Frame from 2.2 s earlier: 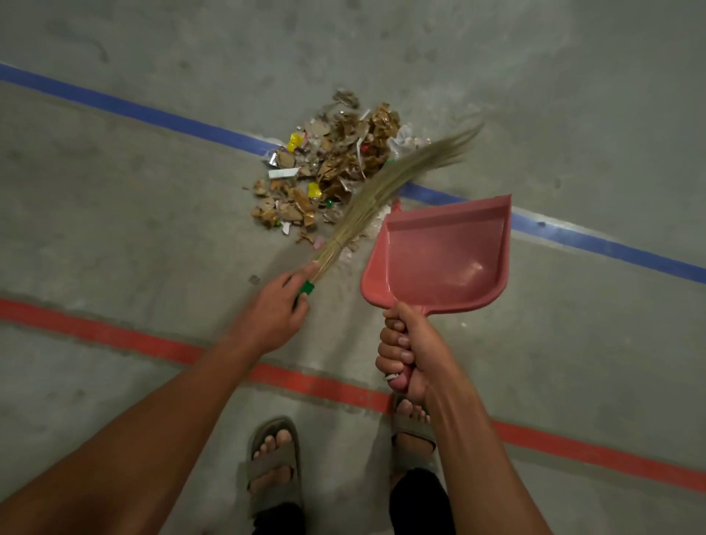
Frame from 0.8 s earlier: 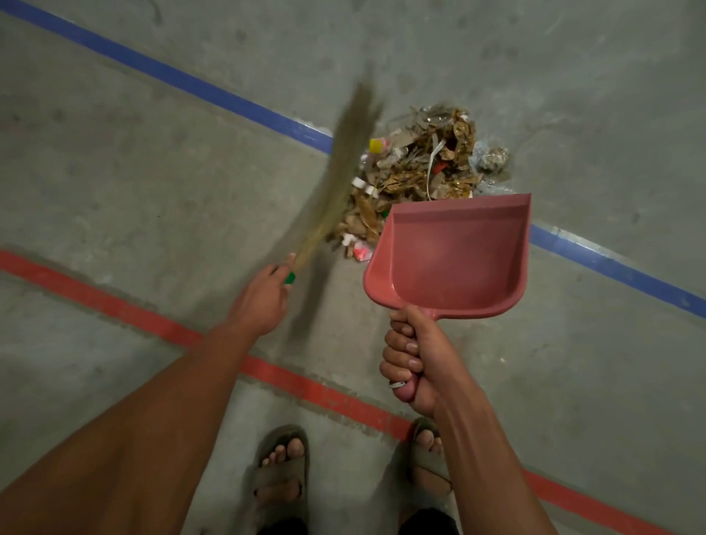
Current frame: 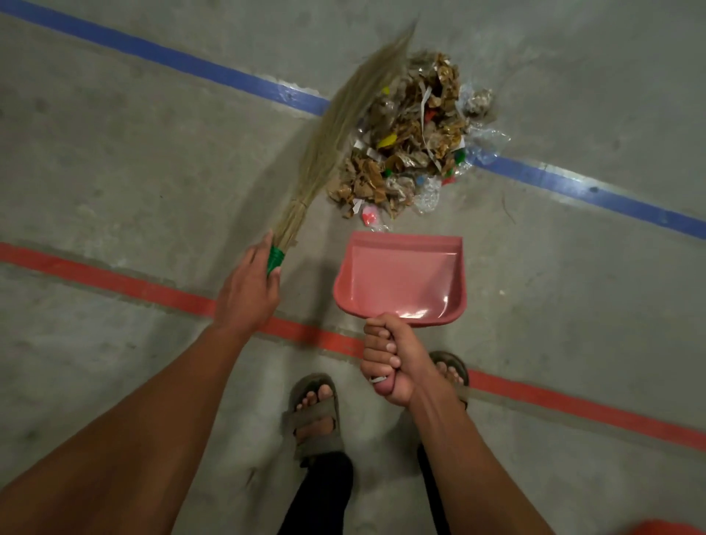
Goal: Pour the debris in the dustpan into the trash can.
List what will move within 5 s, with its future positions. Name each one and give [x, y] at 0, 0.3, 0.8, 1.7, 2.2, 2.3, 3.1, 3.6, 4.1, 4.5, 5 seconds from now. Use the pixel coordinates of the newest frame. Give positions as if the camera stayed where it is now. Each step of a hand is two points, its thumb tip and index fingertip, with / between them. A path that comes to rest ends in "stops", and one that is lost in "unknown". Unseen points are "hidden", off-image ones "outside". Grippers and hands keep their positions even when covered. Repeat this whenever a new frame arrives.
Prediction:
grass broom with green handle: [296, 215] [288, 197] [321, 168] [388, 160] [406, 179] [394, 189] [416, 196] [415, 213] [451, 230] [549, 271] outside
pink plastic dustpan: [402, 281] [361, 283] [370, 233] [417, 222] [430, 229] [433, 229] [452, 244] [455, 246] [501, 263] [618, 323] outside
pile of paper and plastic scraps: [408, 138] [408, 138] [408, 138] [441, 122] [437, 143] [441, 146] [450, 164] [469, 232] [525, 256] [677, 330] outside
left hand: [276, 270]/[267, 231] [266, 246]/[260, 209] [308, 204]/[303, 172] [352, 184]/[364, 158] [371, 193]/[386, 174] [361, 199]/[376, 181] [385, 198]/[405, 184] [382, 222]/[405, 202] [402, 245]/[442, 223] [455, 280]/[536, 260] [592, 421]/[705, 447]
right hand: [367, 323]/[386, 334] [329, 313]/[344, 324] [347, 255]/[354, 272] [396, 244]/[407, 259] [412, 249]/[421, 263] [413, 250]/[422, 265] [428, 269]/[440, 280] [426, 275]/[443, 287] [454, 309]/[476, 324] [532, 373]/[563, 403] outside

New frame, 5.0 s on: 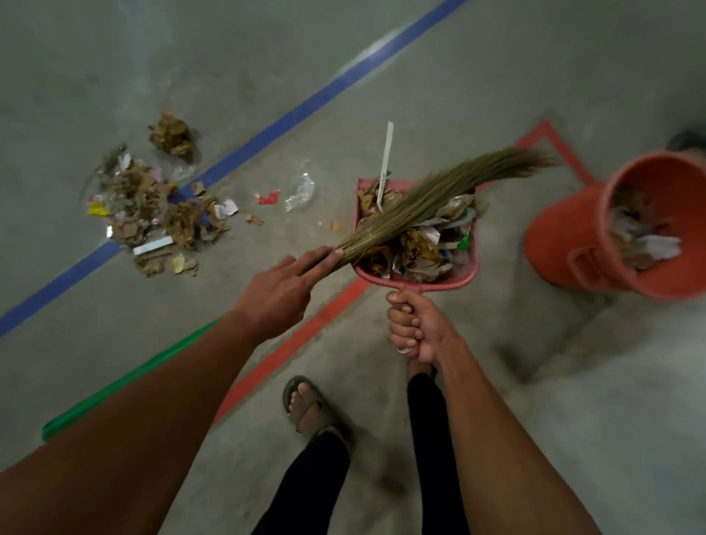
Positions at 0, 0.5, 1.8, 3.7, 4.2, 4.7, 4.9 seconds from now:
grass broom with green handle: [355, 246] [543, 219] outside [631, 163] [628, 166] [626, 169] [620, 170]
pink plastic dustpan: [417, 240] [606, 229] outside [668, 231] [675, 232] [684, 234] [663, 231]
pile of paper and plastic scraps: [417, 240] [607, 231] outside outside stops
left hand: [306, 288]/[338, 250] [486, 248]/[532, 220] [645, 198]/[692, 174] [597, 186]/[619, 154] unknown
right hand: [388, 301]/[410, 309] [556, 278]/[575, 292] [694, 260]/outside [646, 223]/[665, 235] unknown

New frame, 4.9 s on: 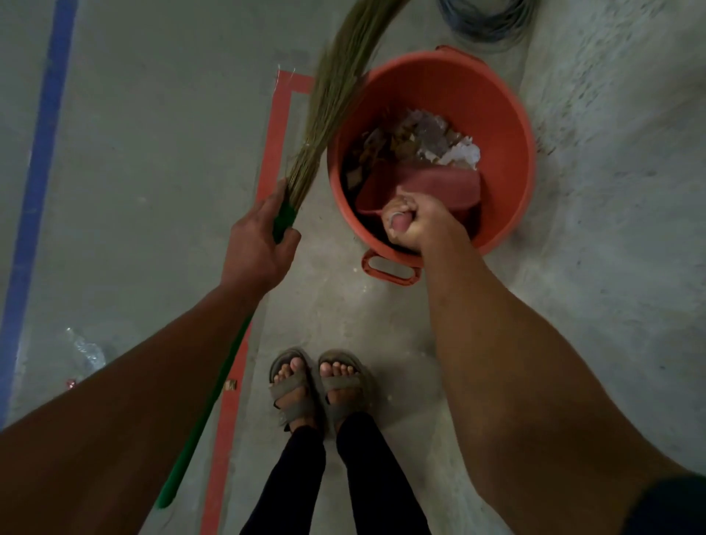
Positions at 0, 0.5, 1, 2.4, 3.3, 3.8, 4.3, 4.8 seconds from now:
grass broom with green handle: [301, 176] [309, 177] [286, 192] [47, 479] [92, 489] [66, 509] [41, 526] outside
pink plastic dustpan: [419, 193] [420, 207] [435, 208] [18, 468] [49, 447] outside outside outside
left hand: [291, 227]/[279, 174] [299, 230]/[288, 176] [287, 242]/[265, 189] [68, 497]/[38, 482] [126, 517]/[98, 505] [102, 520]/[72, 520] [74, 534]/[38, 533] outside
right hand: [397, 199]/[416, 207] [420, 195]/[441, 208] [410, 194]/[426, 219] [39, 505]/[54, 528] [74, 469]/[86, 486] [45, 515]/[58, 521] outside outside

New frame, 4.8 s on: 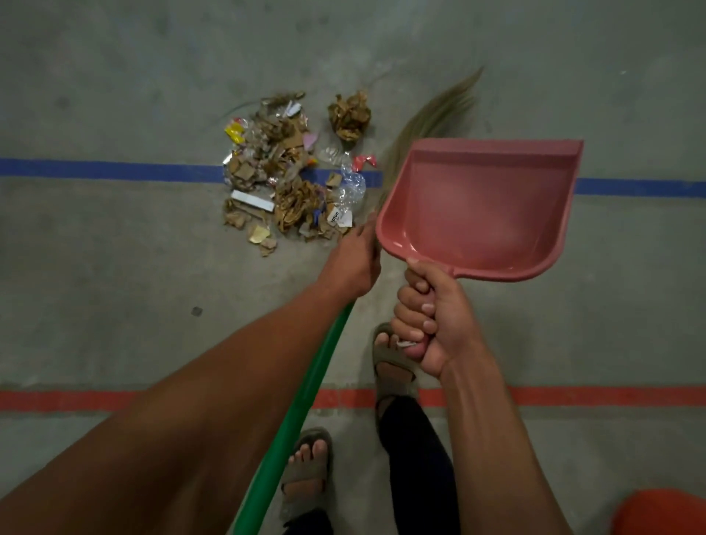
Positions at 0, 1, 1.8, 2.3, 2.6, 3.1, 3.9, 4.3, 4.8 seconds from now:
grass broom with green handle: [372, 218] [343, 220] [300, 277] [215, 241] [232, 250] [240, 284] [212, 217] [233, 188] [230, 172]
pink plastic dustpan: [482, 212] [447, 146] [389, 225] [345, 228] [342, 239] [337, 260] [297, 277] [280, 282] [271, 265]
pile of paper and plastic scraps: [292, 171] [283, 154] [253, 175] [243, 179] [265, 169] [282, 169] [302, 170] stops
left hand: [374, 249]/[377, 223] [349, 260]/[336, 226] [304, 315]/[288, 282] [223, 274]/[203, 249] [238, 294]/[222, 261] [244, 329]/[227, 302] [212, 266]/[192, 229] [226, 223]/[215, 188] [213, 204]/[214, 166]
right hand: [409, 263]/[424, 288] [404, 207]/[422, 214] [363, 288]/[381, 299] [325, 291]/[340, 298] [323, 303]/[338, 310] [319, 321]/[334, 328] [279, 324]/[298, 325] [258, 312]/[274, 324] [261, 290]/[258, 310]

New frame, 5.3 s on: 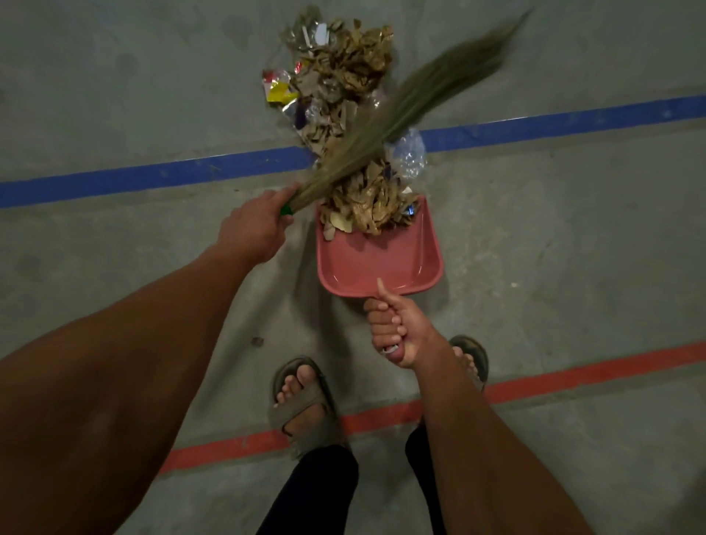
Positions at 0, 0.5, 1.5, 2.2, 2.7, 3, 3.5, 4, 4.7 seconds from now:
grass broom with green handle: [320, 182] [312, 195] [346, 262] [503, 263] outside outside outside outside outside
pink plastic dustpan: [378, 252] [398, 256] [411, 270] [610, 257] outside outside outside outside outside
pile of paper and plastic scraps: [353, 154] [382, 237] [407, 263] [552, 257] outside outside outside outside outside
left hand: [290, 214]/[295, 178] [284, 232]/[286, 192] [312, 290]/[329, 256] [426, 315]/[503, 263] [689, 423]/outside outside outside outside outside
right hand: [375, 284]/[382, 309] [391, 293]/[406, 315] [401, 314]/[423, 327] [560, 354]/[610, 373] outside outside outside outside outside

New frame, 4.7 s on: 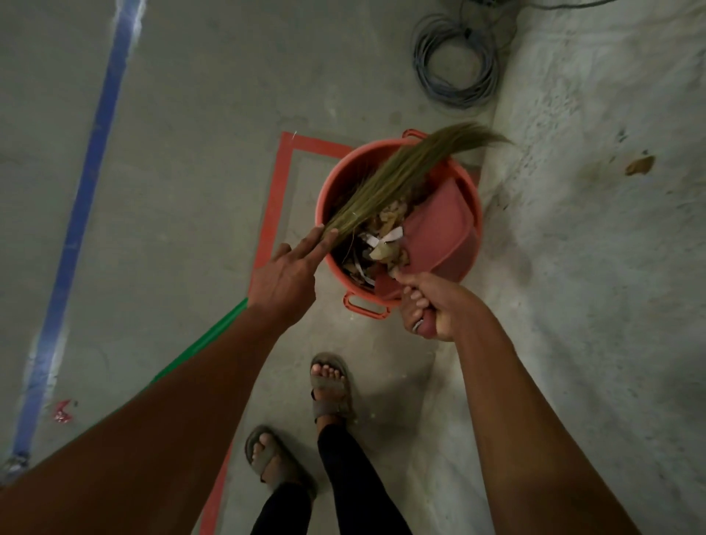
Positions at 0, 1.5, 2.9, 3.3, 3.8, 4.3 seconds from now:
grass broom with green handle: [347, 217] [304, 223] [175, 397] [63, 509] [83, 479] [80, 440]
pink plastic dustpan: [432, 237] [389, 242] [203, 363] [68, 473] [3, 495] outside
pile of paper and plastic scraps: [377, 237] outside stops
left hand: [302, 269]/[335, 227] [291, 276]/[290, 229] [179, 414]/[176, 390] [84, 524]/[60, 508] [105, 502]/[84, 486] [117, 447]/[79, 443]
right hand: [395, 276]/[413, 289] [372, 249]/[389, 259] [185, 372]/[193, 400] [69, 498]/[82, 518] [22, 528]/outside outside

